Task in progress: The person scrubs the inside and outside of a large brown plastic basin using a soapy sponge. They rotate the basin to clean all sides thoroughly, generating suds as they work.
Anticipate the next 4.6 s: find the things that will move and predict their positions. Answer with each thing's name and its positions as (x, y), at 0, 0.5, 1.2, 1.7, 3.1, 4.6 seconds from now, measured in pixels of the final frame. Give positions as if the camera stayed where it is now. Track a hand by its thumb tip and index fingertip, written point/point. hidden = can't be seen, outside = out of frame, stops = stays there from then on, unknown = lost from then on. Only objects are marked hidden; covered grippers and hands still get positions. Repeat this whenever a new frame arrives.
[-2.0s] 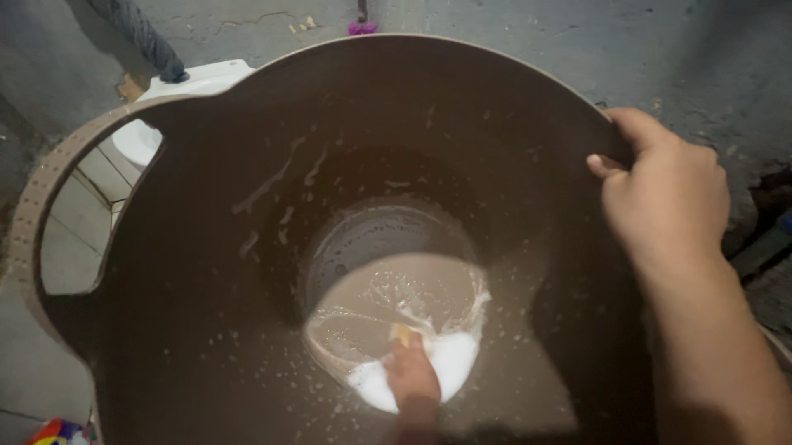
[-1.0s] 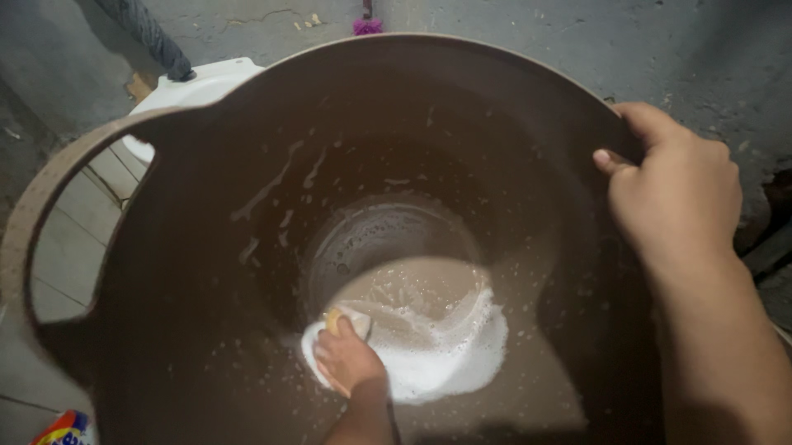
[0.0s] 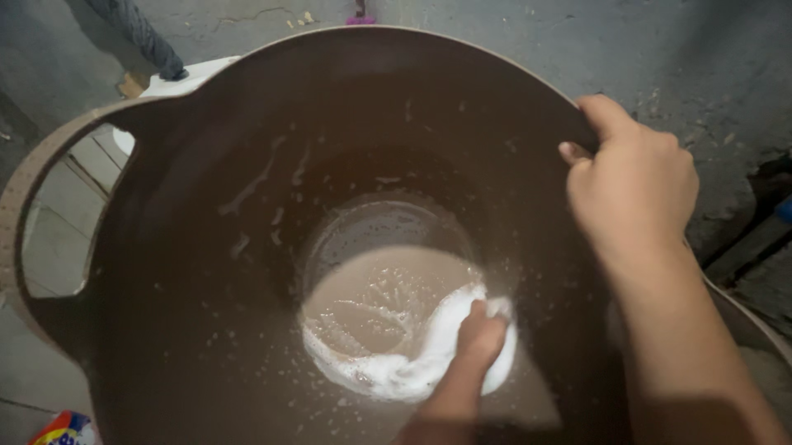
soapy yellow sponge: (493, 311) (494, 327) (376, 349) (403, 279) (390, 242) (462, 269)
left hand: (500, 315)/(484, 303) (496, 338)/(489, 319) (400, 371)/(378, 342) (394, 313)/(399, 274) (386, 265)/(388, 244) (451, 283)/(468, 267)
right hand: (568, 144)/(580, 110) (570, 146)/(579, 114) (574, 148)/(594, 129) (575, 149)/(595, 129) (576, 149)/(591, 135) (584, 148)/(595, 112)

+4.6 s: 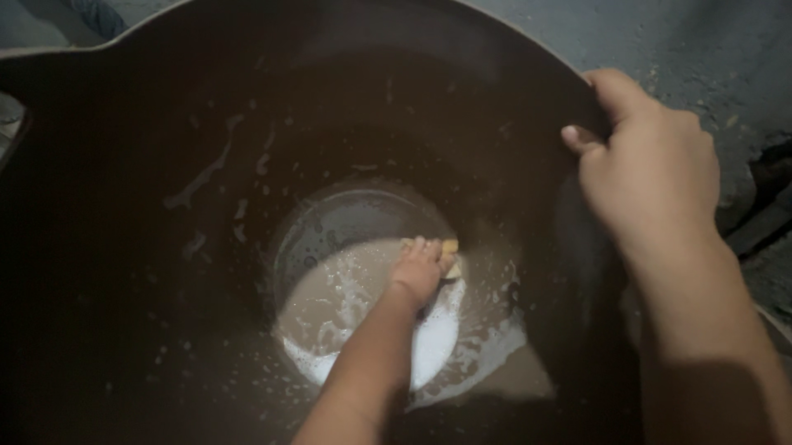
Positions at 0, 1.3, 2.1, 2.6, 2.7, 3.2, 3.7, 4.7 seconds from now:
large brown plastic basin: (334, 232) (374, 277) (396, 291) (416, 290) (414, 273) (395, 246) (389, 237) (453, 259)
soapy yellow sponge: (445, 258) (514, 385) outside outside outside outside (507, 386) (574, 435)
left hand: (434, 273)/(452, 256) (507, 385)/(519, 377) outside outside outside outside/(526, 405) (522, 389)/(516, 345) (594, 444)/(584, 389)
right hand: (573, 128)/(586, 87) (579, 133)/(590, 85) (564, 170)/(614, 57) (585, 178)/(608, 90) (613, 181)/(643, 98) (648, 228)/(675, 208) (675, 160)/(670, 177) (712, 234)/(763, 180)

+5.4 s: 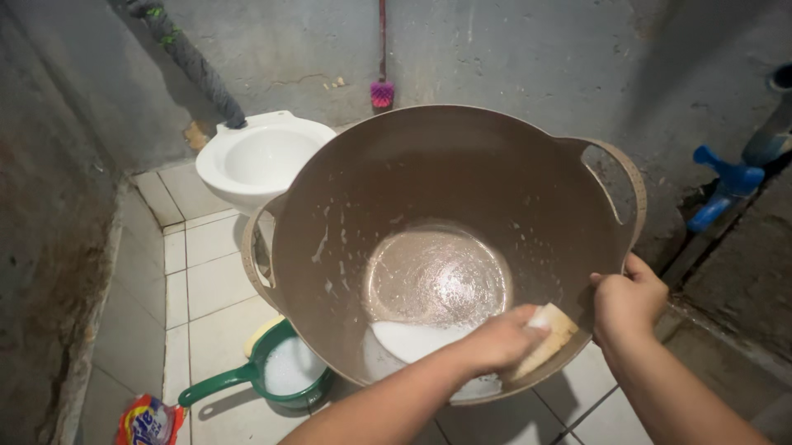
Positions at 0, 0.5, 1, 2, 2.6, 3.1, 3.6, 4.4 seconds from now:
large brown plastic basin: (445, 251) (449, 250) (465, 246) (459, 240) (433, 247) (454, 234) (430, 235) (423, 239)
soapy yellow sponge: (540, 342) (525, 353) (512, 363) (522, 343) (498, 365) (536, 341) hidden hidden
left hand: (547, 333)/(545, 315) (455, 375)/(456, 371) (495, 373)/(506, 359) (492, 373)/(521, 343) (477, 410)/(492, 371) (530, 375)/(534, 335) (435, 368)/(431, 363) (438, 361)/(437, 358)
right hand: (597, 275)/(605, 247) (612, 279)/(627, 248) (627, 280)/(642, 255) (581, 311)/(572, 314) (585, 278)/(583, 240) (558, 310)/(566, 296) (542, 320)/(557, 285) (541, 314)/(554, 276)

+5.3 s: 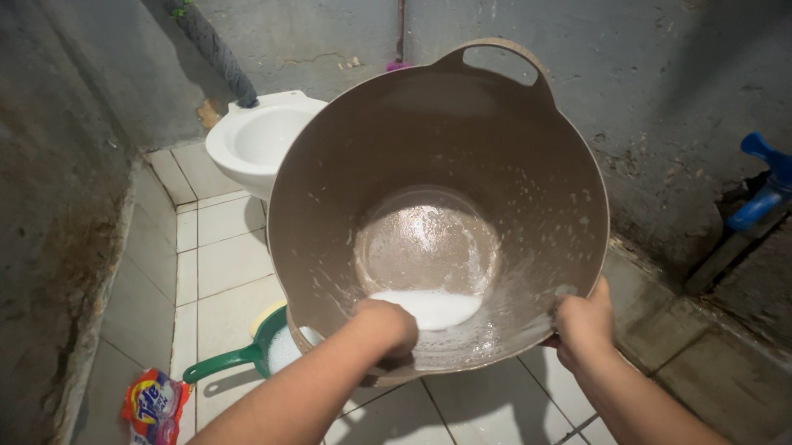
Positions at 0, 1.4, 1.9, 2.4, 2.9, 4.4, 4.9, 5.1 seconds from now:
large brown plastic basin: (437, 220) (459, 231) (453, 232) (418, 245) (421, 234) (419, 247) (436, 241) (436, 244)
soapy yellow sponge: hidden (534, 358) (541, 322) (451, 285) (399, 310) (498, 322) (590, 329) (548, 345)
left hand: (400, 353)/(396, 348) (551, 377)/(527, 344) (533, 340)/(536, 311) (442, 277)/(441, 275) (413, 311)/(408, 296) (490, 320)/(486, 312) (585, 338)/(569, 319) (534, 343)/(528, 330)
right hand: (556, 302)/(579, 262) (609, 277)/(617, 250) (602, 271)/(599, 264) (595, 269)/(594, 260) (590, 276)/(590, 266) (595, 271)/(598, 254) (600, 280)/(604, 262) (599, 280)/(604, 262)

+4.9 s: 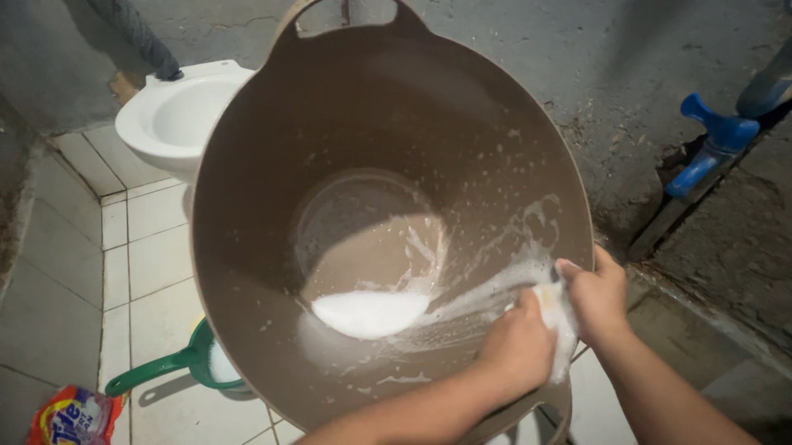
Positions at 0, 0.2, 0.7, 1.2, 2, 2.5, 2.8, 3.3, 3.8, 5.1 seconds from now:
large brown plastic basin: (390, 229) (390, 232) (381, 238) (385, 237) (375, 243) (373, 244) (374, 241) (383, 233) (376, 239) (367, 232)
soapy yellow sponge: (551, 316) (510, 332) (499, 324) (471, 348) (495, 370) (456, 360) (441, 356) (513, 351) (477, 357) (322, 312)
left hand: (546, 327)/(530, 307) (495, 332)/(490, 318) (498, 344)/(485, 319) (456, 366)/(453, 336) (478, 358)/(496, 349) (404, 381)/(411, 368) (447, 361)/(437, 332) (498, 344)/(500, 332) (478, 361)/(470, 334) (359, 298)/(354, 291)
right hand: (560, 262)/(564, 244) (559, 263)/(564, 244) (557, 259)/(559, 241) (561, 259)/(562, 240) (556, 251)/(561, 228) (555, 248)/(558, 226) (554, 246)/(558, 223) (557, 250)/(560, 229) (554, 244)/(558, 219) (546, 247)/(550, 218)

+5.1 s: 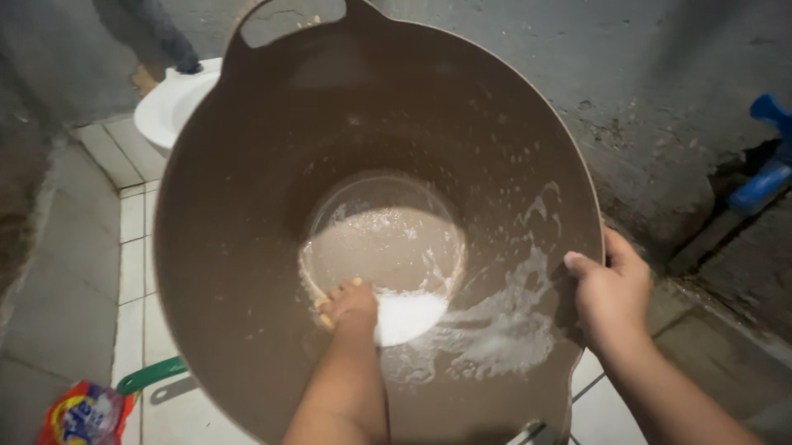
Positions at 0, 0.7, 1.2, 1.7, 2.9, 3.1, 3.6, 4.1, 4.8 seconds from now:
large brown plastic basin: (377, 231) (370, 229) (388, 225) (394, 234) (398, 231) (400, 229) (405, 227) (400, 229) (419, 218)
soapy yellow sponge: (329, 309) (462, 301) (502, 343) (426, 367) (501, 374) (486, 381) (484, 374) (481, 368) hidden
left hand: (367, 297)/(363, 289) (460, 308)/(460, 283) (504, 340)/(495, 304) (411, 375)/(421, 350) (479, 375)/(481, 353) (462, 373)/(472, 357) (327, 391)/(325, 375) (461, 377)/(471, 351) (368, 390)/(342, 378)
right hand: (572, 256)/(578, 224) (569, 267)/(573, 224) (570, 256)/(576, 229) (574, 253)/(582, 228) (577, 253)/(586, 228) (576, 256)/(587, 232) (580, 252)/(591, 232) (580, 248)/(591, 223) (591, 252)/(602, 232)

